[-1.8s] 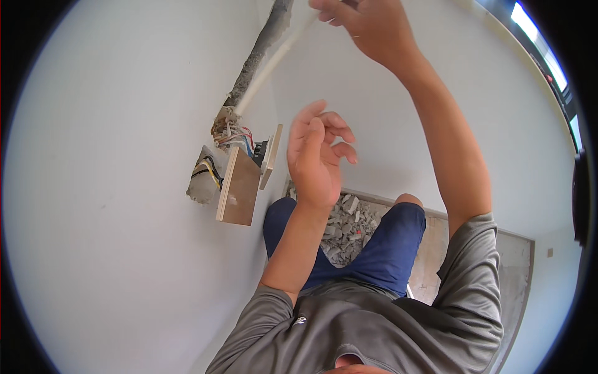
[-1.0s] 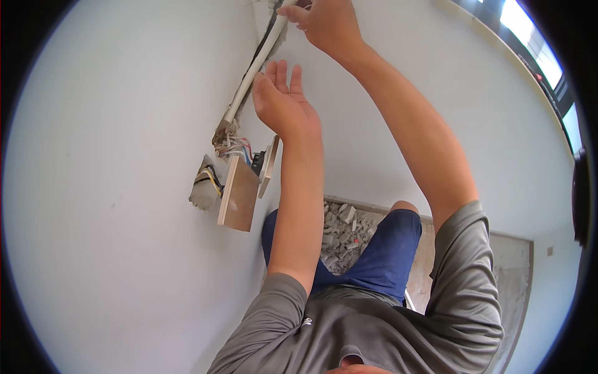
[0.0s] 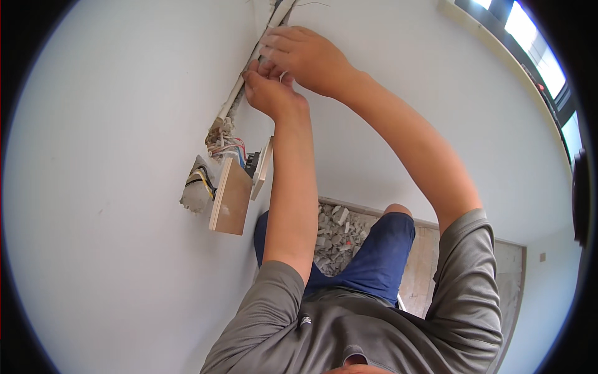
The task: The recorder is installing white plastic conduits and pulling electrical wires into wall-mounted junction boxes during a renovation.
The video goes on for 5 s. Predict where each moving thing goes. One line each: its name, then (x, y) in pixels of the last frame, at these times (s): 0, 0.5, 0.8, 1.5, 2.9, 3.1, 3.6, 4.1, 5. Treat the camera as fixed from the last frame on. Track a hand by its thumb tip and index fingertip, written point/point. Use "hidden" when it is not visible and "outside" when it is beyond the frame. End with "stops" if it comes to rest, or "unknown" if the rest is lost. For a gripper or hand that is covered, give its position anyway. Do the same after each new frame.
bent white plastic conduit: (259, 50) (258, 52) (261, 46) (267, 38) (267, 33) (264, 33) (269, 33) (268, 34) (276, 19)
left hand: (245, 73)/(255, 60) (274, 91)/(259, 80) (307, 92)/(273, 71) (278, 57)/(265, 48) (297, 55)/(279, 44) (298, 56)/(278, 45) (304, 54)/(281, 43) (302, 50)/(278, 40) (307, 37)/(279, 23)
right hand: (284, 57)/(269, 46) (284, 64)/(267, 48) (278, 65)/(269, 51) outside outside outside outside outside outside

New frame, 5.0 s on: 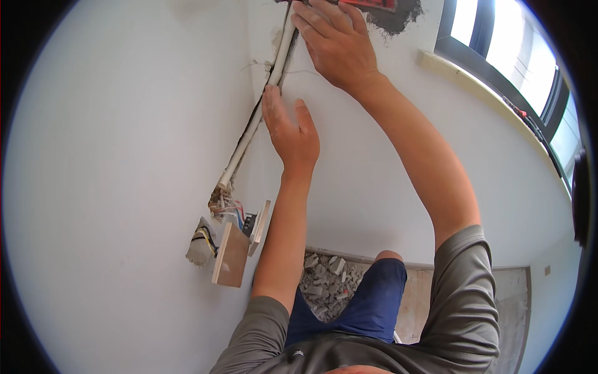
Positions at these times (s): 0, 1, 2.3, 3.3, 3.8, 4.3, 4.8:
bent white plastic conduit: (271, 86) (259, 121) (273, 118) (293, 123) (292, 121) (286, 117) (283, 122)
left hand: (299, 103)/(274, 88) (320, 241)/(302, 215) (283, 149)/(274, 140) (289, 136)/(295, 126) (290, 136)/(290, 125) (284, 131)/(284, 126) (266, 168)/(266, 161)
right hand: (307, 30)/(300, 11) (259, 164)/(247, 158) (296, 145)/(294, 137) (307, 16)/(315, 1) (304, 16)/outside (301, 15)/(307, 1) (306, 10)/outside

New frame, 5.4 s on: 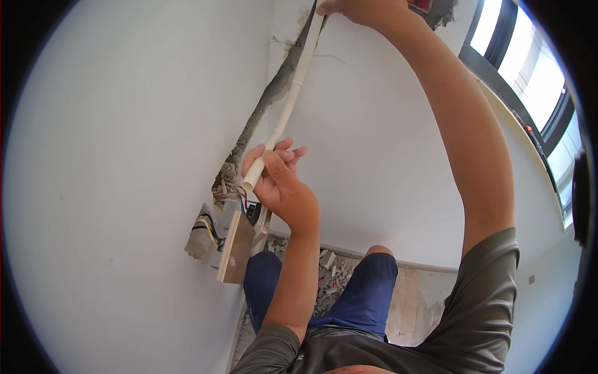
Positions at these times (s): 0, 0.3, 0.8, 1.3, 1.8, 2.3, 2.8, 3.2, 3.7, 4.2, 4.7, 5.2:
bent white plastic conduit: (291, 101) (287, 98) (276, 101) (278, 102) (278, 102) (274, 103) (271, 102) (262, 108) (259, 111) (259, 113) (262, 105) (255, 110)
left hand: (266, 155)/(265, 144) (227, 174)/(254, 141) (220, 170)/(246, 137) (219, 168)/(244, 141) (220, 167)/(247, 143) (223, 163)/(250, 138) (219, 167)/(247, 144) (225, 166)/(245, 145) (232, 164)/(240, 148) (270, 180)/(221, 168) (275, 179)/(229, 160) (272, 176)/(226, 155)
right hand: (327, 9)/outside (324, 4)/outside (324, 4)/outside (325, 5)/outside (299, 67)/(302, 51) (279, 140)/(270, 115) (275, 141)/(267, 113) (271, 136)/(265, 110) (267, 136)/(263, 109) (277, 132)/(264, 109) (272, 141)/(261, 111) (282, 144)/(259, 107)

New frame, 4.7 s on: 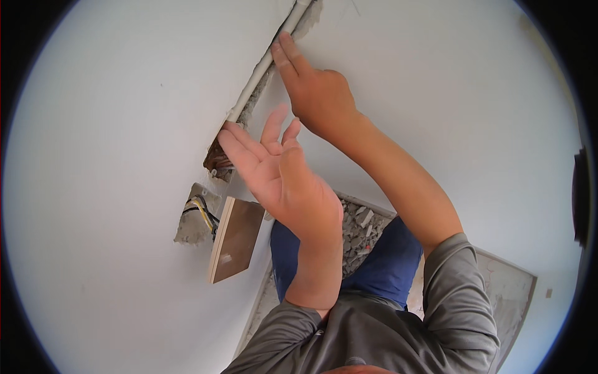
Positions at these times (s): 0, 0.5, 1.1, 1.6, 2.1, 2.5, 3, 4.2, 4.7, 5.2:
bent white plastic conduit: (278, 45) (269, 51) (271, 53) (271, 50) (273, 48) (284, 39) (301, 7) outside (305, 21) (309, 33)
left hand: (291, 143)/(235, 117) (286, 140)/(229, 112) (287, 136)/(239, 104) (286, 140)/(224, 119) (339, 174)/(281, 134) (347, 196)/(310, 152) (329, 163)/(301, 119) outside/(302, 3) (309, 19)/(309, 33) (315, 34)/(316, 42)
right hand: (300, 88)/(283, 52) (313, 90)/(280, 47) (306, 91)/(280, 47) (302, 92)/(280, 48) (302, 91)/(280, 48) (306, 88)/(282, 51) (323, 47)/(311, 2) (395, 102)/(388, 84) (497, 301)/(492, 288) (505, 356)/(502, 347)

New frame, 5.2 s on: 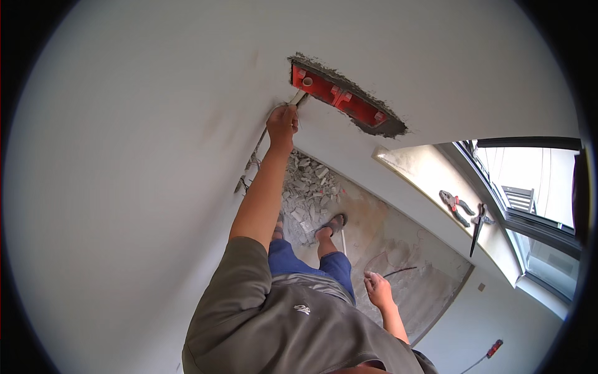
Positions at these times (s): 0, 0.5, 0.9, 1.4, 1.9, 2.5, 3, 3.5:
bent white plastic conduit: (290, 106) (291, 105) (283, 108) (286, 119) (284, 120) (279, 138) (274, 143) (291, 108)
left hand: (293, 106)/(292, 113) (290, 104)/(291, 111) (290, 113)/(291, 116) (311, 131)/(307, 98) (289, 96)/(303, 64) (303, 99)/(315, 75) (299, 105)/(304, 79) (286, 111)/(292, 110)
right hand: (368, 279)/(368, 273) (367, 290)/(369, 284) (372, 303)/(373, 298) (353, 301)/(353, 298) (339, 296)/(339, 292) (341, 294)/(341, 289) (340, 295)/(341, 290) (344, 298)/(345, 293)

